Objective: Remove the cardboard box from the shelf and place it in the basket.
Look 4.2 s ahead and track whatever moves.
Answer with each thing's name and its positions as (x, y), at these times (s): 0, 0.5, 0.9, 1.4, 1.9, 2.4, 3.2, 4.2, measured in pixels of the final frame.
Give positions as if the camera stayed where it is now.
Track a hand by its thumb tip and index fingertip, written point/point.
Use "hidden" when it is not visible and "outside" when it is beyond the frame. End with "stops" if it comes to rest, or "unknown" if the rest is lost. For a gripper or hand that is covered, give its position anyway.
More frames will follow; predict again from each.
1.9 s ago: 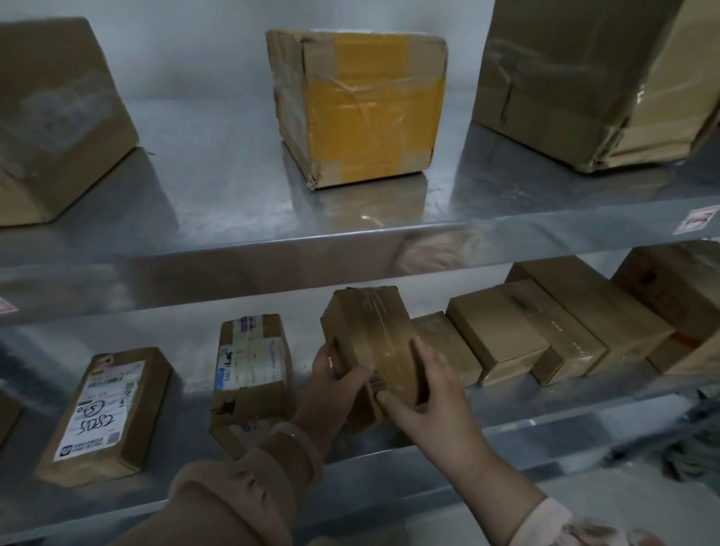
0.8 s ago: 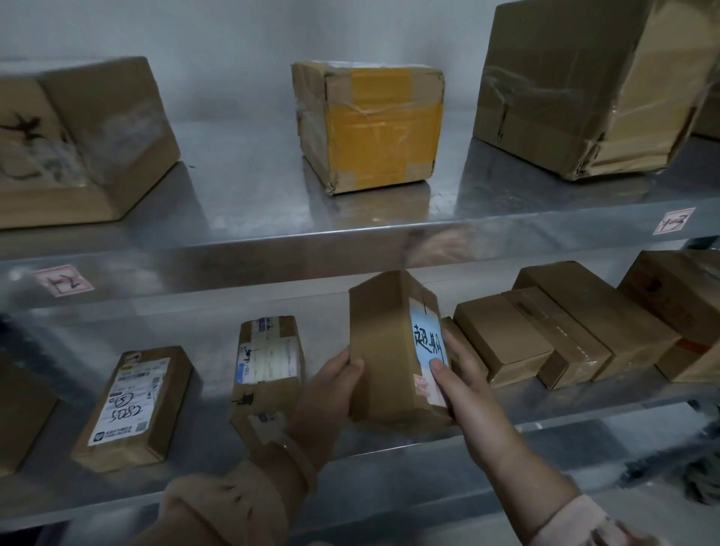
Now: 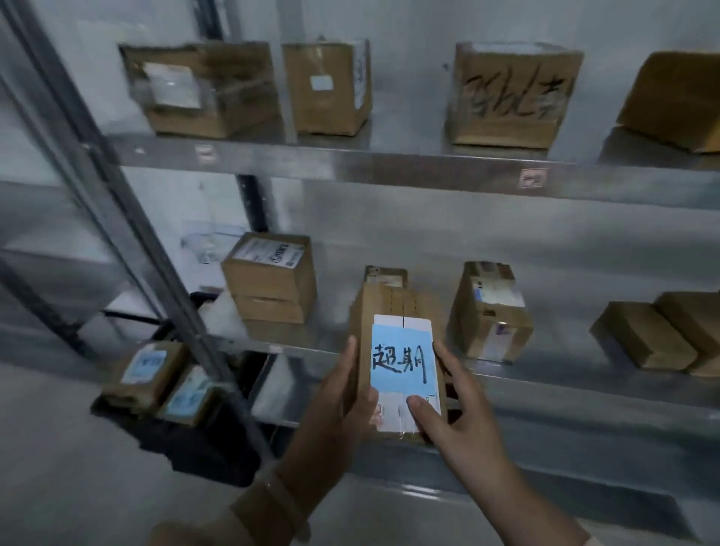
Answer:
cardboard box with blue note over white label: (399, 362) (165, 385) (104, 373) (149, 365) (182, 363) (125, 346) hidden hidden
left hand: (381, 387)/(359, 338) (169, 428)/(149, 385) (99, 405)/(86, 375) (148, 391)/(148, 367) (178, 387)/(187, 366) (186, 372)/(207, 342) (588, 480)/(624, 414) (671, 366)/(672, 341)
right hand: (409, 400)/(437, 345) (187, 416)/(204, 356) (135, 386)/(145, 341) (161, 386)/(183, 355) (160, 395)/(191, 364) (187, 385)/(224, 343) (622, 543)/outside (713, 373)/outside

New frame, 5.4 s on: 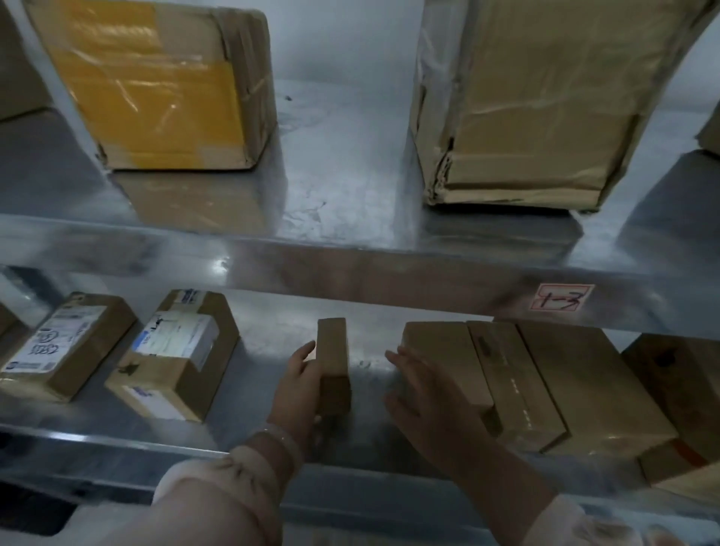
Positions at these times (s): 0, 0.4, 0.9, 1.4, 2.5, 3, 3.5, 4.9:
small flat box with white label 3763: (332, 366) (319, 357) (295, 376) stops
cardboard box with blue note and handwritten number: (448, 362) (448, 362) (448, 362) (430, 371) (399, 372) (198, 449) outside outside
left hand: (327, 356)/(329, 342) (297, 357)/(308, 352) (284, 381)/(283, 365) (388, 394)/(390, 360) (358, 399)/(358, 367) (157, 521)/(108, 458) outside outside
right hand: (382, 392)/(384, 348) (309, 389)/(321, 348) (380, 382)/(401, 342) (431, 401)/(443, 365) (426, 405)/(431, 346) (221, 500)/(221, 420) outside outside

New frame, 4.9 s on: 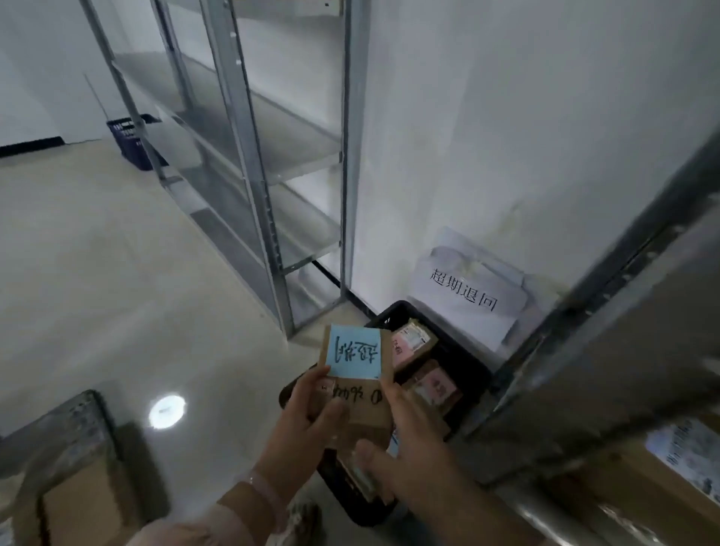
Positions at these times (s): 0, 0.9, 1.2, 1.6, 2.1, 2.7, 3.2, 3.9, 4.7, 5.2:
cardboard box with blue note and handwritten number: (356, 381) (445, 356) (440, 374) (440, 378) (440, 378) hidden hidden hidden hidden hidden
left hand: (341, 400)/(336, 374) (433, 365)/(438, 346) (420, 386)/(431, 368) (398, 373)/(415, 344) (385, 543)/(419, 480) unknown
right hand: (358, 440)/(383, 368) (409, 364)/(447, 348) (410, 376)/(448, 365) (388, 382)/(422, 355) outside/(439, 533) unknown

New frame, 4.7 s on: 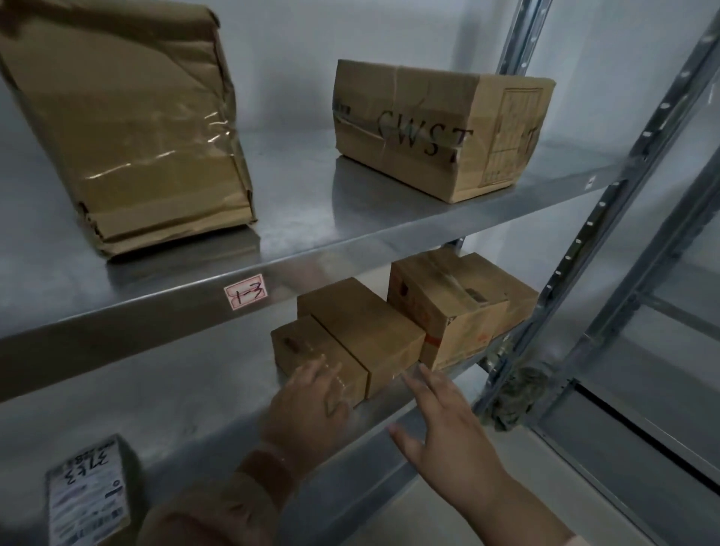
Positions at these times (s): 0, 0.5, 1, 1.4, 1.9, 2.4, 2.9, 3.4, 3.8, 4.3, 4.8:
narrow taped box with white label 3082: (317, 358) (292, 370) (272, 391) (248, 413) (229, 425) (222, 416) stops
long cardboard box with yellow note: (366, 326) (366, 326) (366, 326) (366, 326) (362, 335) (354, 356) (344, 359) (334, 358) (346, 353) (273, 499) hidden
left hand: (347, 395)/(338, 358) (306, 387)/(288, 374) (250, 415)/(238, 389) (225, 424)/(232, 423) (221, 401)/(202, 374) (342, 376)/(320, 356) (340, 370)/(312, 362) (311, 352)/(310, 343) (308, 371)/(297, 341) outside unknown
right hand: (387, 420)/(404, 363) (324, 391)/(323, 358) (292, 385)/(289, 386) (280, 411)/(270, 390) (360, 367)/(374, 336) (391, 356)/(383, 343) (380, 333)/(379, 330) (375, 333)/(369, 310) (376, 349)/(376, 311) (343, 511)/(331, 445) unknown

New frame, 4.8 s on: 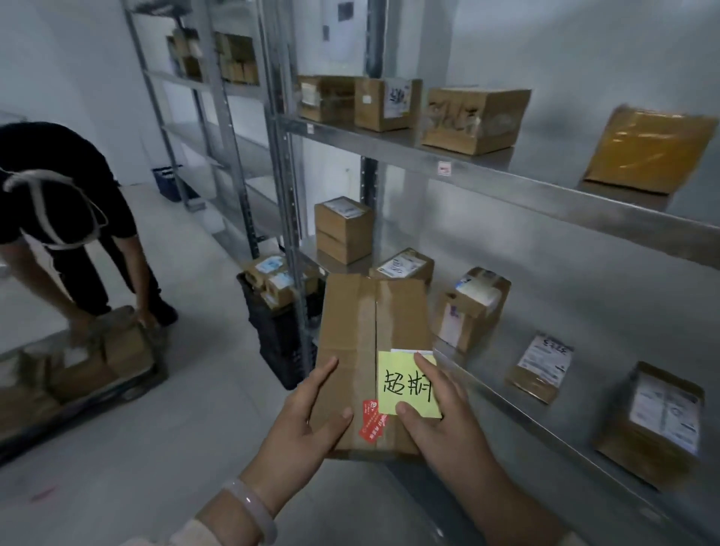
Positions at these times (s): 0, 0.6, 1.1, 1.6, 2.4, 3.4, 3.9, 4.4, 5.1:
long cardboard box with yellow note: (375, 366) (196, 297) (210, 238) (240, 225) (303, 243) (305, 257) (305, 257) hidden hidden
left hand: (349, 406)/(337, 356) (168, 323)/(156, 287) (189, 249)/(182, 227) (221, 230)/(221, 215) (286, 236)/(293, 230) (246, 235)/(263, 223) (265, 273)/(292, 252) (409, 346)/(461, 328) outside
right hand: (400, 408)/(413, 357) (216, 317)/(232, 281) (223, 249)/(233, 226) (244, 234)/(253, 220) (282, 227)/(295, 216) (238, 244)/(260, 232) (249, 290)/(282, 279) (391, 364)/(451, 375) outside

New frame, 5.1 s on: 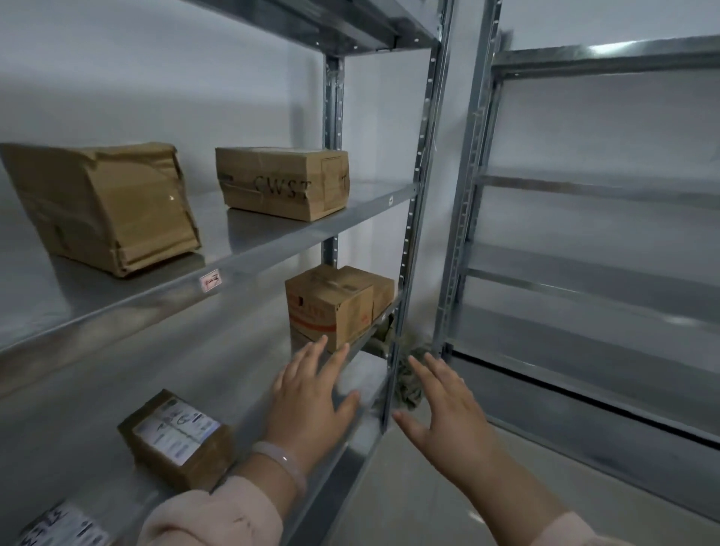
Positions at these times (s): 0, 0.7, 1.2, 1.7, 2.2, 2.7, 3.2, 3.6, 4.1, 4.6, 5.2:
cardboard box with red stripe: (326, 306) (326, 306) (329, 304) (308, 315) (307, 313) (295, 324) (308, 307) stops
brown box with barcode and folded blue note: (374, 288) (374, 288) (374, 288) (374, 288) (374, 288) (364, 283) (358, 302) (359, 298) (367, 269) (359, 273) (342, 332)
left hand: (358, 386)/(344, 337) (361, 310)/(343, 292) (335, 307)/(320, 299) (305, 302)/(288, 307) (297, 306)/(277, 311) (293, 319)/(276, 315) (357, 293)/(340, 278) (363, 305)/(343, 292) (387, 258)/(368, 262) (360, 269)/(353, 276) (373, 344)/(337, 321)
right hand: (393, 407)/(412, 349) (384, 318)/(386, 290) (363, 281)/(360, 276) (339, 284)/(328, 279) (332, 299)/(313, 287) (352, 273)/(351, 276) (372, 291)/(373, 288) (385, 277)/(378, 278) (376, 265)/(375, 254) (379, 256)/(369, 246) (364, 335)/(347, 302)

